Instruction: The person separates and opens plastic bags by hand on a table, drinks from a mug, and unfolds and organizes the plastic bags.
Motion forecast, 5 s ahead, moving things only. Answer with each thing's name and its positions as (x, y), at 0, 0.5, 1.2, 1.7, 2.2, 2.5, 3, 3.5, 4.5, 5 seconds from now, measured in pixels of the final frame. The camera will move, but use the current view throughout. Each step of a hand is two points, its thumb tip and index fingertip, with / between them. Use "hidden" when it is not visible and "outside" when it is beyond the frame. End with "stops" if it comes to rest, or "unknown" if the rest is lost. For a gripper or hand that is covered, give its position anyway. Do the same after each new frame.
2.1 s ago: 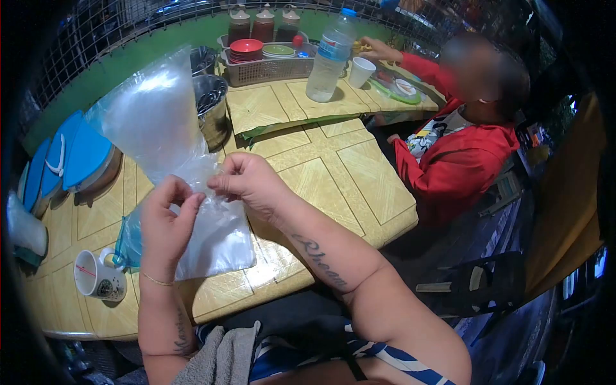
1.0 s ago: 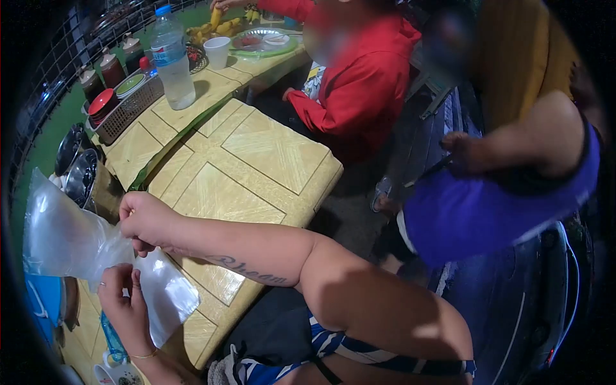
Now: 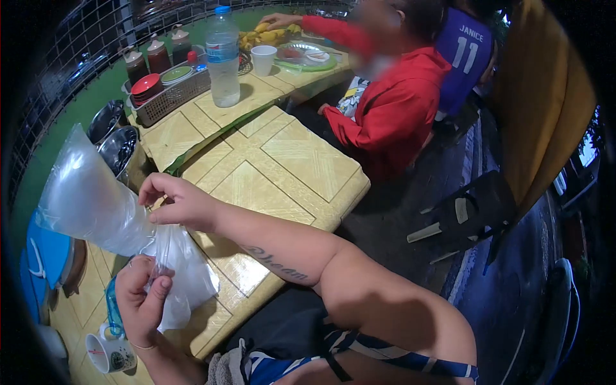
clear plastic bag: (173, 262) (155, 276) (123, 279) (42, 200) (84, 195) (87, 203) (85, 202) (90, 195) (91, 198) (91, 201)
left hand: (170, 280)/(164, 279) (111, 287)/(116, 276) (68, 260)/(68, 242) (39, 229)/(40, 204) (87, 246)/(83, 227) (98, 238)/(87, 224) (102, 235)/(87, 217) (109, 237)/(99, 224) stops
right hand: (152, 222)/(146, 206) (165, 234)/(147, 219) (137, 187)/(121, 171) (68, 155)/(59, 147) (131, 211)/(114, 195) (134, 211)/(126, 188) (123, 216)/(119, 181) (129, 219)/(131, 191) (129, 217)/(128, 196) (128, 216)/(127, 196)

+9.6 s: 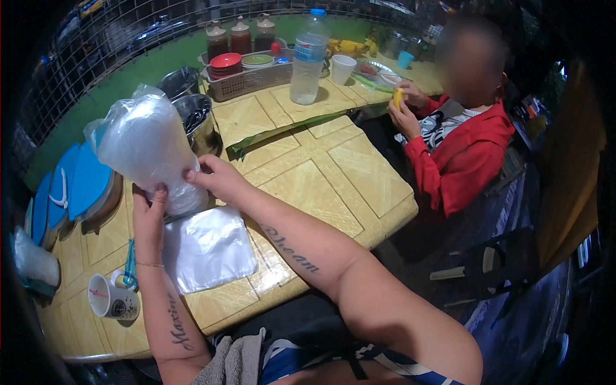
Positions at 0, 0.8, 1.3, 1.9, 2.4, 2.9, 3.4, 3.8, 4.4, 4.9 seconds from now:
clear plastic bag: (147, 148) (151, 148) (146, 147) (147, 150) (148, 149) (147, 147) (146, 146) (139, 138) stops
clear plastic bag: hidden hidden (210, 252) (207, 265) (199, 262) (203, 260) (205, 259) (185, 204) (185, 171) (206, 217)
left hand: (160, 186)/(151, 173) (155, 186)/(147, 175) (160, 187)/(152, 174) (161, 188)/(150, 175) (162, 186)/(149, 173) (161, 186)/(149, 174) (162, 187)/(151, 176) (122, 190)/(110, 182) (169, 196)/(169, 190) (193, 203)/(180, 205)
right hand: (186, 175)/(190, 169) (187, 177)/(198, 164) (189, 176)/(199, 157) (205, 260)/(195, 243) (212, 263)/(205, 257) (204, 252)/(200, 246) (200, 244)/(196, 240) (197, 158)/(193, 159) (193, 156)/(204, 155) (187, 171)/(191, 176)

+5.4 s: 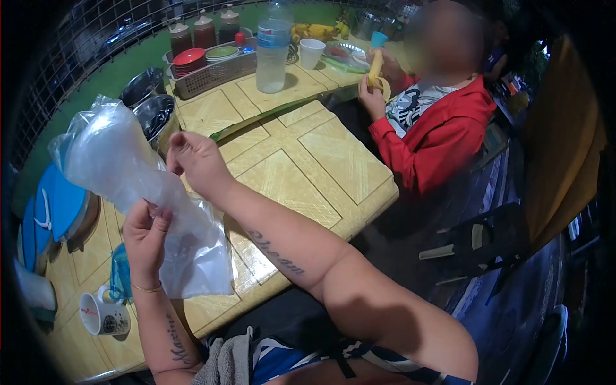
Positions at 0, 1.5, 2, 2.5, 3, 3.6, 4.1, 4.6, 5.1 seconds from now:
clear plastic bag: (178, 217) (220, 135) (203, 127) (187, 146) (178, 174) (187, 158) (178, 162) (185, 166) (177, 160)
left hand: (167, 212)/(161, 217) (186, 234)/(191, 213) (150, 211)/(134, 206) (147, 202)/(122, 185) (92, 217)/(123, 193) (108, 204)/(120, 207) (125, 202)/(139, 193) (147, 207)/(143, 196) (106, 212)/(102, 199)
right hand: (173, 139)/(170, 162) (277, 84)/(254, 83) (273, 82)/(250, 73) (260, 85)/(234, 80) (243, 94)/(222, 94) (252, 94)/(241, 89) (246, 91)/(224, 86) (247, 94)/(222, 95) (279, 94)/(263, 92)

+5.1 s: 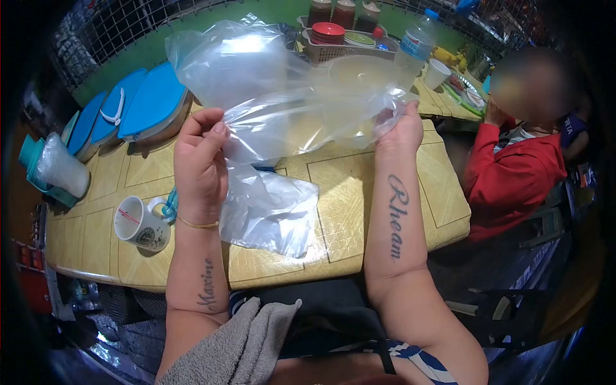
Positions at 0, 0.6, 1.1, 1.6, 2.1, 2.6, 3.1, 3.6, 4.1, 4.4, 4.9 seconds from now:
clear plastic bag: (313, 114) (251, 139) (301, 144) (299, 158) (288, 164) (288, 166) (290, 167) (292, 182) (290, 170) (289, 174) (275, 158)
left hand: (221, 125)/(220, 112) (202, 145)/(198, 129) (269, 168)/(265, 145) (269, 150)/(267, 135) (256, 148)/(259, 130) (256, 138)/(258, 129) (264, 139)/(254, 145) (275, 150)/(262, 149) (274, 150)/(262, 142) (267, 146)/(258, 137) (261, 143)/(252, 134)
right hand: (414, 101)/(400, 92) (297, 146)/(300, 143) (312, 119)/(313, 112) (279, 179)/(288, 149) (282, 152)/(286, 140) (283, 155)/(289, 142) (292, 137)/(302, 114) (269, 156)/(279, 135) (275, 155)/(284, 131) (278, 148)/(286, 129) (295, 131)/(298, 116)

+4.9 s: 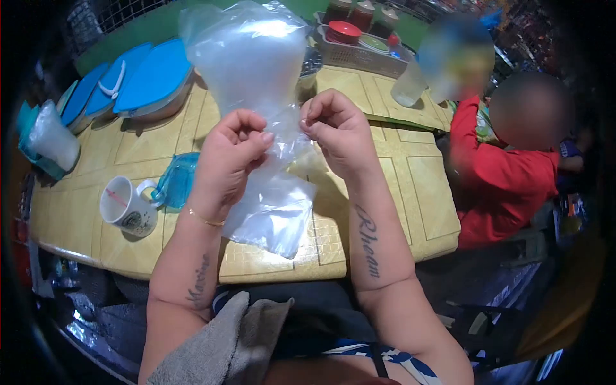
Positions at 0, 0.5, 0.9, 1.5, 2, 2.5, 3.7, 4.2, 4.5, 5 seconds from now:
clear plastic bag: (281, 154) (290, 174) (299, 141) (267, 166) (267, 166) (251, 145) (229, 28) (245, 57) (246, 63) (252, 77)
left hand: (268, 137)/(259, 126) (271, 133)/(261, 123) (250, 128)/(237, 129) (234, 121)/(223, 119) (261, 176)/(265, 146) (189, 124)/(197, 92) (192, 67)/(198, 62) (212, 104)/(214, 98) (217, 102)/(211, 90) (221, 100)/(218, 88)
right hand: (305, 129)/(310, 114) (299, 145)/(288, 143) (344, 112)/(337, 104) (279, 157)/(280, 139) (311, 132)/(302, 124) (344, 105)/(343, 79) (308, 67)/(292, 56) (315, 102)/(290, 83) (312, 97)/(293, 92) (279, 122)/(281, 113)

